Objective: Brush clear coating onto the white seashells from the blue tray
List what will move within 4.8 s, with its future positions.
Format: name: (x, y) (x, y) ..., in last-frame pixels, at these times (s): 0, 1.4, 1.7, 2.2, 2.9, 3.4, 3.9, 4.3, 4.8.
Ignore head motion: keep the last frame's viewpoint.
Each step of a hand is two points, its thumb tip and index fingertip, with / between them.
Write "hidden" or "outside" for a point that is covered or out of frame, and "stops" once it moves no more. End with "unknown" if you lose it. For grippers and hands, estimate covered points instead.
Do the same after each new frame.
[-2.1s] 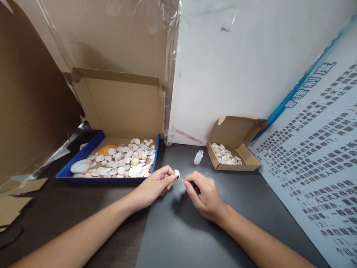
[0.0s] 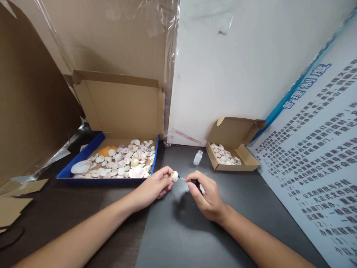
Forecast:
right hand: (189, 183)/(186, 183) (191, 179)/(189, 178) stops

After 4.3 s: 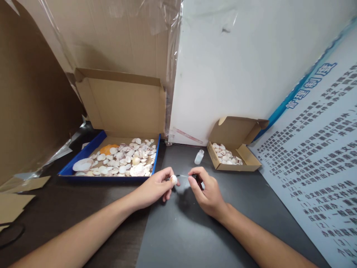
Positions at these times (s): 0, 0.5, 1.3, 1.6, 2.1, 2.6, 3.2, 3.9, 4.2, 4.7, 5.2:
small black-capped applicator brush: (190, 176) (190, 181) (191, 180) (192, 179) (190, 180) (191, 179) (188, 181) (188, 184) (189, 185) (192, 182) (188, 185)
right hand: (191, 179)/(189, 178) (190, 179)/(189, 178) (190, 179)/(190, 183) (189, 180)/(190, 182) (189, 183)/(185, 184) (192, 183)/(187, 186) (189, 186)/(184, 189) (191, 187)/(187, 190) (192, 188)/(189, 192) (193, 187)/(190, 191) (191, 187)/(187, 191)

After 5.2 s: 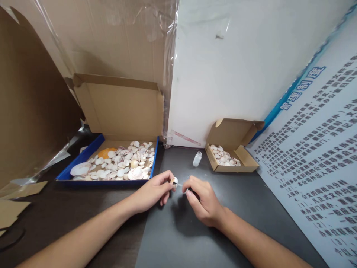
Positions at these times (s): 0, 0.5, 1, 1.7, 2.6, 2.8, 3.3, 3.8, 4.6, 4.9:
small black-capped applicator brush: (186, 188) (187, 183) (195, 168) (204, 147) (201, 148) (201, 148) (201, 149) (199, 149) (203, 148) (204, 147)
right hand: (188, 189)/(185, 193) (188, 186)/(185, 191) (199, 171)/(195, 173) (204, 143)/(205, 149) (200, 146)/(200, 153) (200, 146)/(199, 152) (200, 148)/(199, 154) (198, 148)/(198, 154) (204, 142)/(202, 149) (207, 140)/(203, 146)

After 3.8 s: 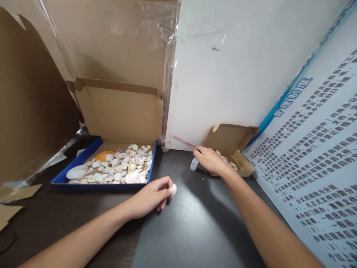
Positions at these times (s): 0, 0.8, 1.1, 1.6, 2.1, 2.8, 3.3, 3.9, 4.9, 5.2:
small white seashell: (173, 189) (173, 190) (173, 190) (173, 186) (173, 179) (171, 180) stops
small black-capped applicator brush: (197, 153) (201, 152) (202, 151) (202, 153) (186, 182) (186, 183) (186, 185) (186, 185) (184, 188) (186, 190)
left hand: (176, 190)/(171, 194) (174, 191)/(171, 193) (174, 192)/(171, 194) (178, 186)/(172, 190) (176, 182)/(172, 185) (175, 183)/(170, 185) (176, 185)/(171, 187) (175, 185)/(171, 187) stops
right hand: (196, 152)/(196, 159) (202, 147)/(199, 153) (204, 145)/(200, 151) (203, 146)/(197, 153) (188, 183)/(182, 182) (186, 185)/(182, 186) (186, 186)/(182, 187) (185, 185)/(181, 187) (185, 189)/(181, 190) (185, 191)/(182, 195)

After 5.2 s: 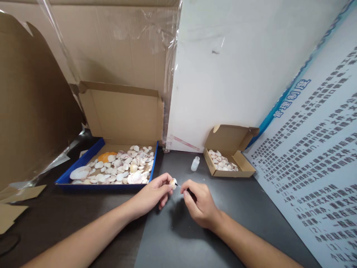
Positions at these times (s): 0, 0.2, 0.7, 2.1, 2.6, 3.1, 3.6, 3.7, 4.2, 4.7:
small black-capped applicator brush: (187, 190) (188, 189) (188, 188) (185, 189) (182, 195) (184, 192) (184, 192) (181, 198) (181, 195) (181, 195)
left hand: (175, 187)/(172, 187) (174, 186)/(171, 187) (175, 185)/(171, 188) (175, 184)/(171, 188) (174, 179)/(173, 181) stops
right hand: (186, 191)/(183, 195) (186, 191)/(184, 196) (187, 191)/(188, 199) (185, 193)/(188, 201) (184, 198)/(189, 207) (184, 198)/(185, 206) (182, 199)/(183, 206) (180, 202)/(183, 211) stops

